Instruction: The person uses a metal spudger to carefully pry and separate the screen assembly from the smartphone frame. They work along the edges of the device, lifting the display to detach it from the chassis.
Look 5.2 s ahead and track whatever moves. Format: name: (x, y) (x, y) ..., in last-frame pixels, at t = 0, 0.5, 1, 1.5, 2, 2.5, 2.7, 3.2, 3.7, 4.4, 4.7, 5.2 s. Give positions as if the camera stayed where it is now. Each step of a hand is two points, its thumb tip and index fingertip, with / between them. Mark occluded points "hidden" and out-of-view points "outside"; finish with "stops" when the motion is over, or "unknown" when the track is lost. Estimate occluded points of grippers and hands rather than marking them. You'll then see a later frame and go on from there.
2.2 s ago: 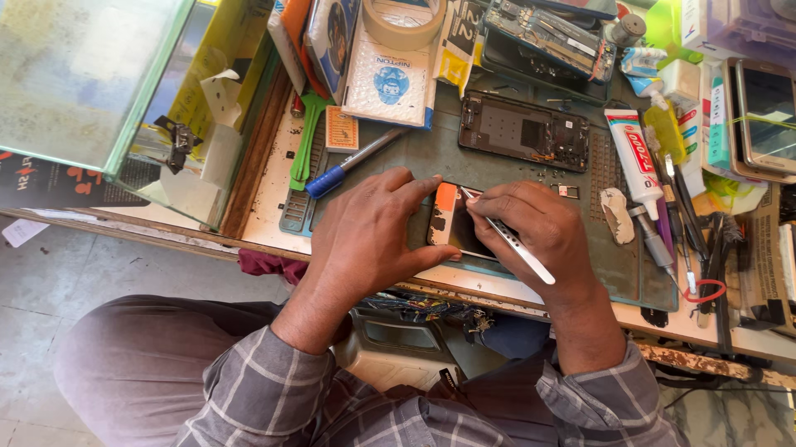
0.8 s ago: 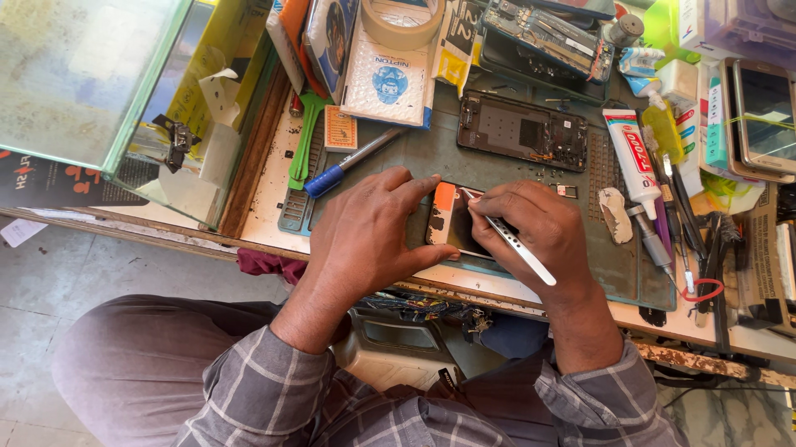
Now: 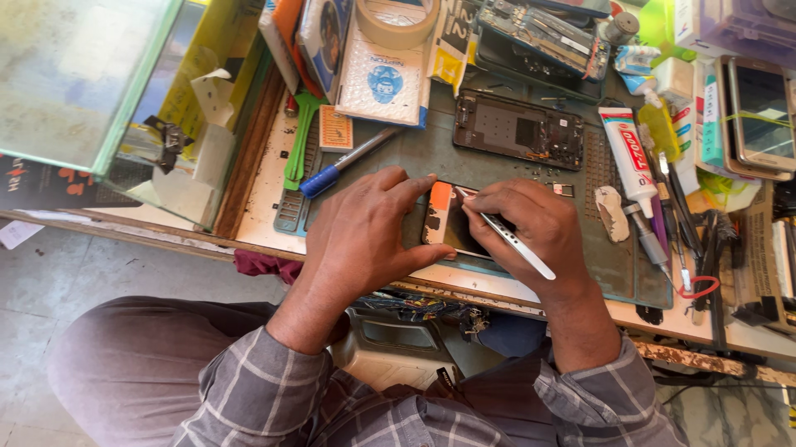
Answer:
metal tweezers: (510, 237) (525, 226) (580, 222) (656, 280) (621, 264) (611, 256) (602, 253) (571, 245) stops
phone screen assembly with copper patch: (470, 227) (474, 227) (496, 228) stops
left hand: (447, 254)/(429, 177) (446, 256)/(427, 175) (448, 255)/(430, 178) (457, 259)/(437, 168) stops
right hand: (468, 214)/(473, 203) (480, 201)/(487, 188) (541, 173)/(541, 174) (620, 240)/(620, 219) (583, 241)/(589, 227) (570, 232)/(578, 220) (564, 230)/(571, 218) (533, 222)/(538, 210) stops

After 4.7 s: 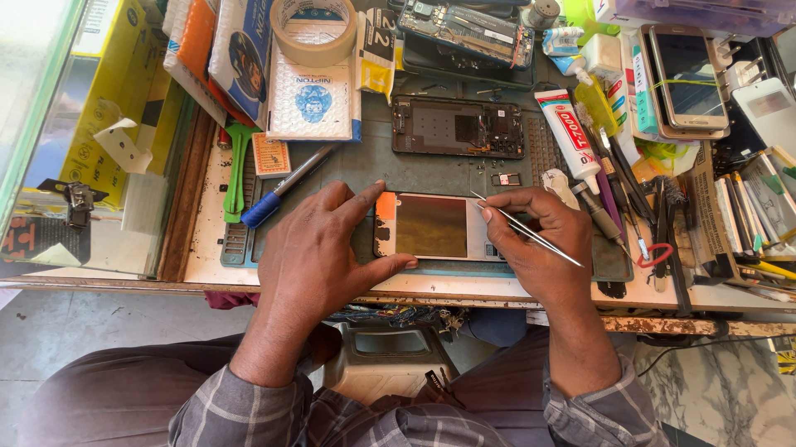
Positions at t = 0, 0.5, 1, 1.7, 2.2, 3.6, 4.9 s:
metal tweezers: (527, 230) (529, 229) (520, 229) (467, 225) (484, 218) (591, 271) (602, 293)
phone screen assembly with copper patch: (444, 227) (444, 228) (444, 227) (426, 231) (431, 229) (446, 228) (458, 231)
left hand: (410, 263)/(377, 182) (410, 265)/(377, 183) (409, 264)/(377, 181) (408, 265)/(375, 185) (409, 265)/(374, 188) (413, 262)/(380, 189) (398, 263)/(393, 195)
right hand: (484, 215)/(490, 201) (485, 213)/(492, 202) (479, 214)/(486, 201) (426, 216)/(427, 196) (440, 207)/(445, 198) (540, 266)/(555, 251) (553, 279)/(558, 269)

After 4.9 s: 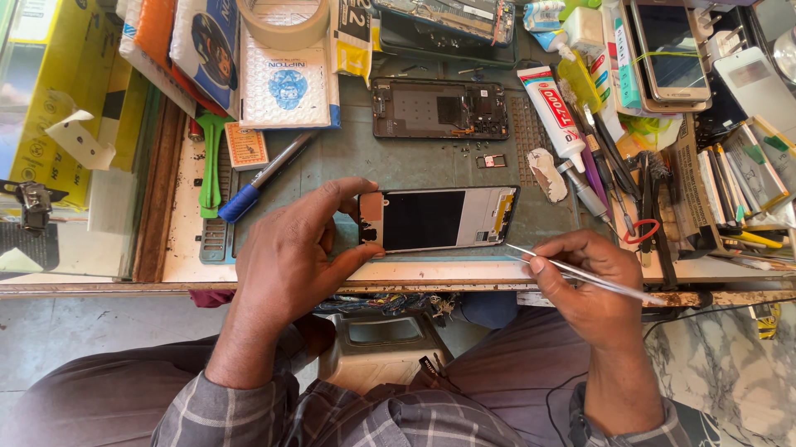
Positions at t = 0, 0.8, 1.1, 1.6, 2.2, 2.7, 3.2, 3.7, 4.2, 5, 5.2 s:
metal tweezers: (585, 274) (588, 272) (583, 262) (580, 249) (547, 244) (559, 255) (548, 264) (548, 259) (530, 260) (501, 282) (449, 286)
phone screen assembly with copper patch: (437, 219) (436, 220) (436, 219) (435, 220) (431, 220) (430, 221) (428, 221) (427, 221) (427, 222) (417, 223) (416, 224)
left hand: (376, 254)/(367, 183) (375, 254)/(367, 184) (375, 254)/(369, 182) (374, 256)/(367, 183) (373, 255)/(364, 184) (372, 253)/(364, 185) (369, 254)/(360, 182) (367, 256)/(358, 184) (362, 249)/(359, 184) (343, 241)/(348, 185) (341, 239)/(345, 184)
right hand: (536, 262)/(541, 252) (539, 258)/(543, 248) (538, 252)/(539, 247) (536, 240)/(534, 239) (500, 240)/(495, 239) (516, 257)/(521, 240) (493, 262)/(499, 248) (492, 259)/(497, 245) (479, 260)/(483, 248) (451, 276)/(455, 256) (405, 282)/(402, 264)

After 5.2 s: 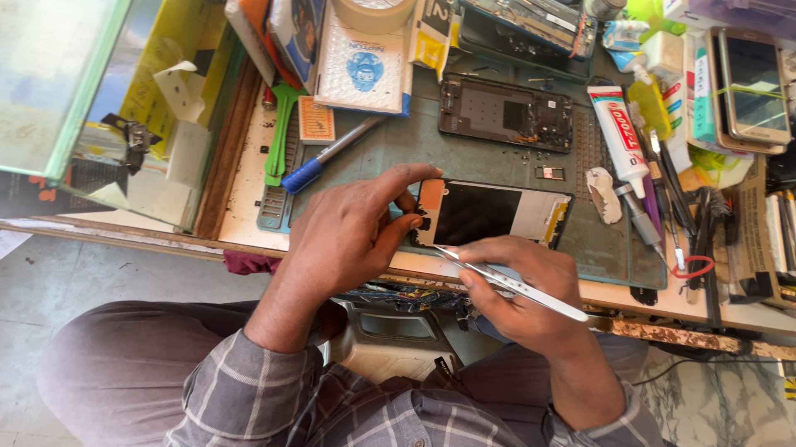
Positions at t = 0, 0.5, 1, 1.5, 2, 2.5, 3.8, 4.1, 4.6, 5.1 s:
metal tweezers: (512, 283) (491, 268) (488, 265) (487, 262) (485, 267) (485, 263) (484, 262) (486, 268) (497, 260) (547, 269)
right hand: (466, 273)/(467, 255) (443, 257)/(452, 240) (441, 254)/(451, 239) (442, 252)/(452, 235) (438, 255)/(449, 242) (436, 253)/(446, 238) (434, 251)/(446, 238) (434, 256)/(445, 246) (446, 255)/(457, 245) (494, 260)/(507, 252)

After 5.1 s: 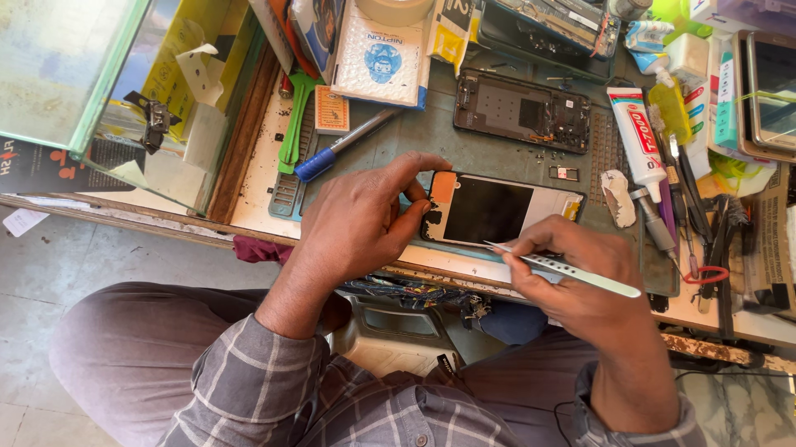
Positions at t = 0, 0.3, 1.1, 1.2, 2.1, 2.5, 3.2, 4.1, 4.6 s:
metal tweezers: (562, 268) (588, 270) (681, 291) (684, 292) (536, 270) (520, 284) (670, 275) (653, 222) (653, 222)
phone screen assembly with copper patch: (500, 215) (502, 214) (504, 211) (505, 212) (506, 207) (506, 209) (516, 212) stops
left hand: (418, 207)/(441, 162) (417, 209)/(443, 162) (425, 199)/(444, 163) (431, 197)/(448, 156) (449, 239)/(450, 143) (445, 243)/(449, 150) (452, 243)/(451, 166) (456, 229)/(444, 167) (453, 229)/(445, 167)
right hand: (508, 257)/(521, 249) (532, 261)/(546, 253) (632, 259)/(644, 250) (635, 265)/(646, 252) (491, 250)/(501, 246) (486, 262)/(491, 258) (629, 259)/(635, 234) (783, 240)/outside outside

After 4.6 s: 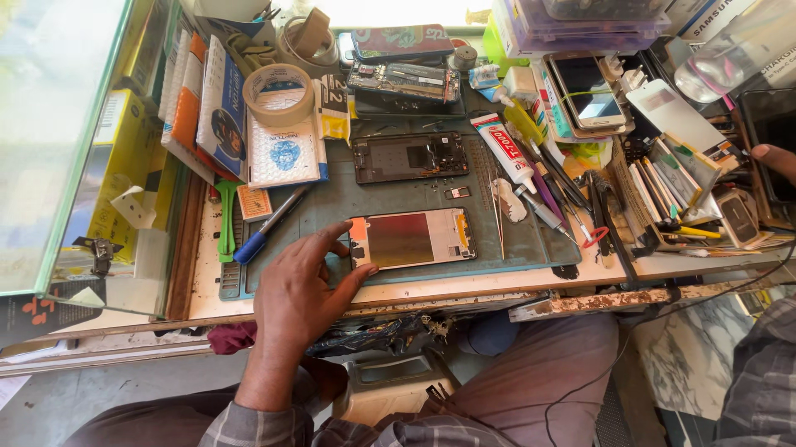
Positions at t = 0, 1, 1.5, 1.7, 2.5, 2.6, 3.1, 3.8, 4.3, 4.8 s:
left hand: (370, 271)/(347, 225) (361, 264)/(343, 220) (358, 262)/(341, 220) (359, 261)/(341, 218) (356, 261)/(339, 216) (358, 261)/(340, 216) (366, 265)/(342, 215) stops
right hand: (730, 147)/(719, 178) outside outside outside outside/(780, 177) outside/(785, 183) outside outside outside/(791, 128) (790, 141)/(780, 123)

